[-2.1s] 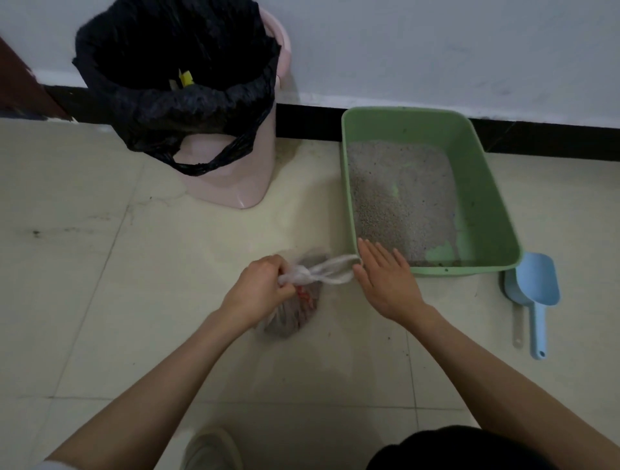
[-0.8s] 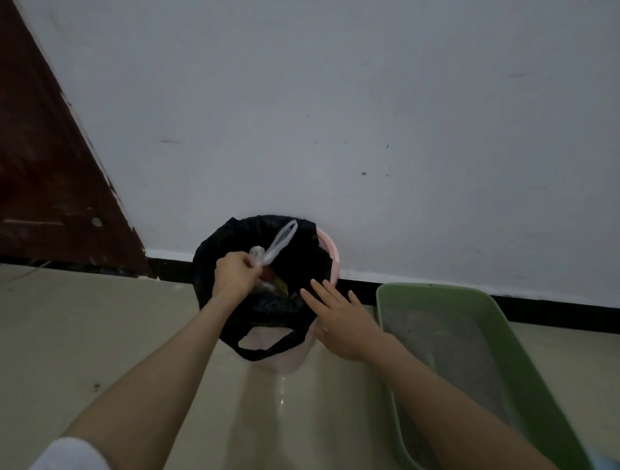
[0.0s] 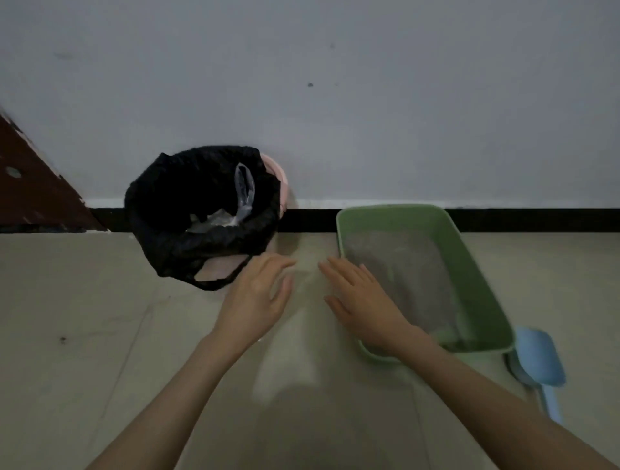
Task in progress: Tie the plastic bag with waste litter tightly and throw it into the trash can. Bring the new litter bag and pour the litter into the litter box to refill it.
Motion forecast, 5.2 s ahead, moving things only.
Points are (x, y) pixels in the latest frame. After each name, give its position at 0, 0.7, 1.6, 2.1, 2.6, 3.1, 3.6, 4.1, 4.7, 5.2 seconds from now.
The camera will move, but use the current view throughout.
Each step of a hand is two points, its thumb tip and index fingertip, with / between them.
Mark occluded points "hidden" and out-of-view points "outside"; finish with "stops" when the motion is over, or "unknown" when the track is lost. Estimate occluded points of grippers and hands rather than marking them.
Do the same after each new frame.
left hand: (289, 273)/(292, 262) (385, 363)/(371, 364) (344, 178)/(311, 150) unknown
right hand: (328, 295)/(321, 263) (456, 375)/(445, 364) (456, 207)/(440, 127) unknown

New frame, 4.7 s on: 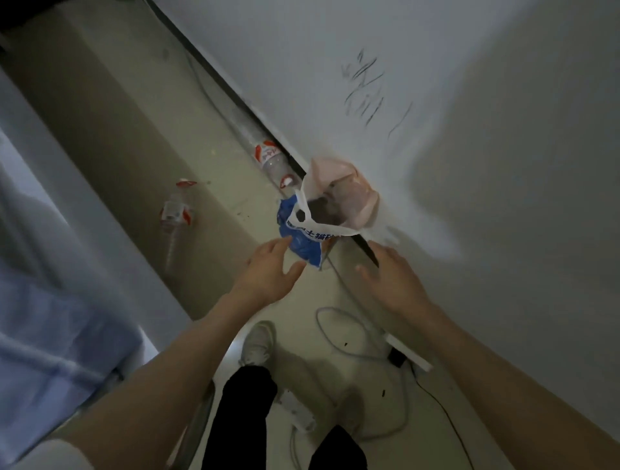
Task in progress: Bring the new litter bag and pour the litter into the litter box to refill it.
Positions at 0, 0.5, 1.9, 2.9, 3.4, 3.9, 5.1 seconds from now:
blue, white and orange cat litter bag: (322, 213) (330, 210) (389, 407) hidden hidden hidden outside
left hand: (302, 259)/(289, 234) (311, 210)/(311, 214) (460, 427)/(461, 464) unknown
right hand: (358, 263)/(367, 243) (356, 222)/(355, 225) outside unknown

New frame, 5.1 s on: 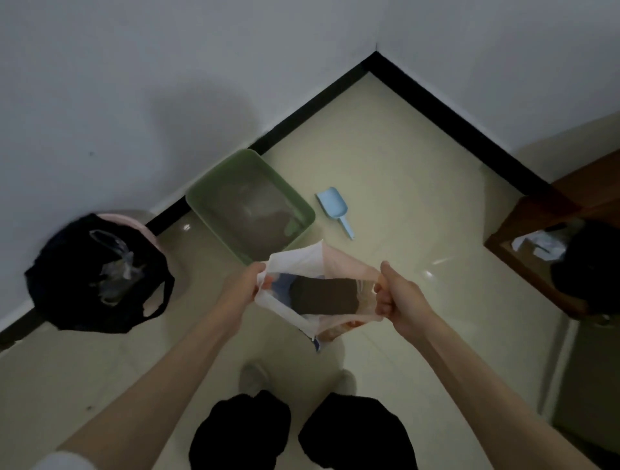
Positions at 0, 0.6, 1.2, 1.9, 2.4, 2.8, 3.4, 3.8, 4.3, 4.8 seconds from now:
blue, white and orange cat litter bag: (320, 297) (324, 277) (325, 281) (320, 284) (305, 277) (294, 273) (297, 275) (298, 270) (305, 267) (317, 276)
left hand: (279, 273)/(278, 271) (286, 247)/(288, 248) (329, 262)/(322, 262) (314, 254)/(312, 254) (308, 246)/(304, 248) (286, 236)/(284, 237) (314, 252)/(317, 240) (311, 253)/(314, 222) (291, 252)/(282, 241) (322, 267)/(306, 272)
right hand: (381, 264)/(375, 284) (368, 233)/(368, 247) (363, 245)/(359, 258) (341, 267)/(344, 252) (324, 255)/(329, 264) (316, 255)/(317, 266) (309, 260)/(315, 271) (322, 256)/(322, 269) (338, 250)/(332, 259) (331, 280)/(367, 266)

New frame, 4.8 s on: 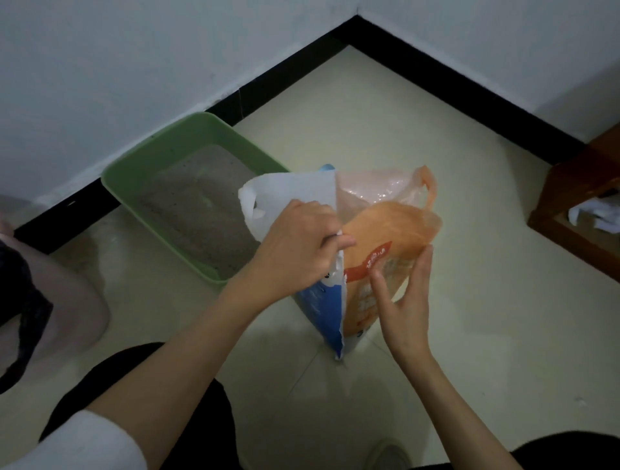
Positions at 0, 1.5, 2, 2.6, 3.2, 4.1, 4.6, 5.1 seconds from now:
blue, white and orange cat litter bag: (344, 260) (434, 271) (438, 262) (382, 249) (337, 253) (320, 238) stops
left hand: (356, 234)/(326, 247) (491, 210)/(480, 215) (482, 199)/(468, 212) (431, 140)/(412, 132) (350, 192)/(343, 202) (322, 189)/(330, 189) (308, 184)/(315, 185) (315, 195)/(310, 195)
right hand: (370, 266)/(430, 237) (436, 258)/(445, 253) (451, 252)/(454, 264) (416, 224)/(415, 242) (363, 228)/(365, 224) (370, 249)/(376, 236) (385, 269)/(393, 249) (397, 258)/(394, 258)

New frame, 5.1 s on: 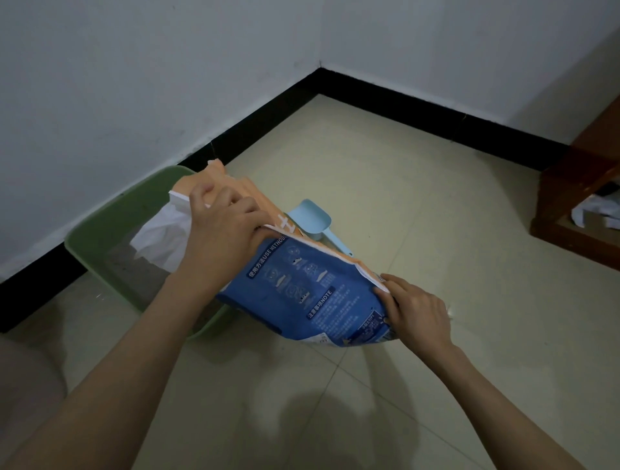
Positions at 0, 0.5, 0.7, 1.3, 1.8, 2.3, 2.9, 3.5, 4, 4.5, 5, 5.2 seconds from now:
blue, white and orange cat litter bag: (283, 271) (279, 274) (278, 266) (239, 246) (237, 252) (232, 256) (242, 260) (266, 245) (236, 227) (289, 280) (283, 287) (276, 283)
left hand: (270, 224)/(266, 225) (263, 205)/(270, 222) (252, 183)/(261, 197) (168, 172)/(179, 175) (158, 178)/(172, 181) (146, 173)/(164, 178) (156, 167)/(167, 177) (164, 125)/(176, 138) (136, 96)/(157, 110) (275, 208)/(278, 220) (277, 210)/(275, 221) (250, 197)/(250, 195)
right hand: (377, 284)/(376, 285) (371, 272)/(378, 302) (370, 254)/(386, 285) (307, 197)/(330, 224) (291, 200)/(316, 228) (285, 191)/(318, 224) (300, 185)/(331, 223) (331, 142)/(377, 190) (315, 164)/(344, 204) (379, 283)/(381, 312) (291, 236)/(293, 236) (295, 235)/(296, 250)

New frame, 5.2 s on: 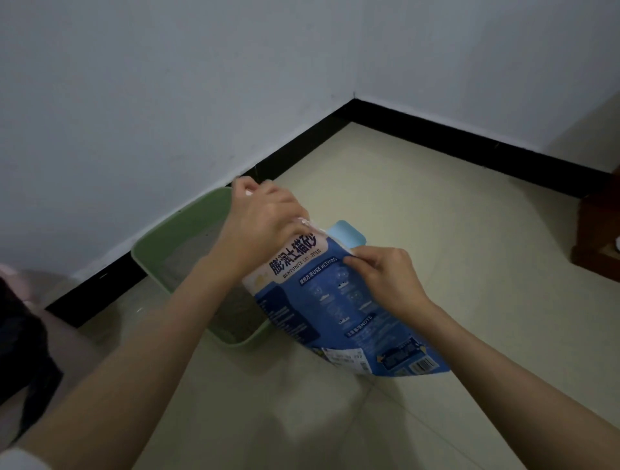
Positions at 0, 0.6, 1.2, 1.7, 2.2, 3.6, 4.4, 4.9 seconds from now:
blue, white and orange cat litter bag: (329, 296) (347, 293) (347, 293) (377, 284) (431, 287) (453, 308) (453, 314) (542, 354)
left hand: (312, 219)/(309, 217) (314, 193)/(328, 193) (231, 221)/(243, 234) (281, 221)/(286, 221) (341, 210)/(351, 213) (444, 230)/(435, 226) (424, 246)/(419, 244) (415, 297)/(389, 306)
right hand: (346, 253)/(346, 267) (346, 214)/(349, 233) (387, 239)/(388, 257) (446, 234)/(446, 260) (543, 222)/(517, 230) (510, 256)/(504, 272) (449, 280)/(466, 283) (597, 329)/(601, 308)

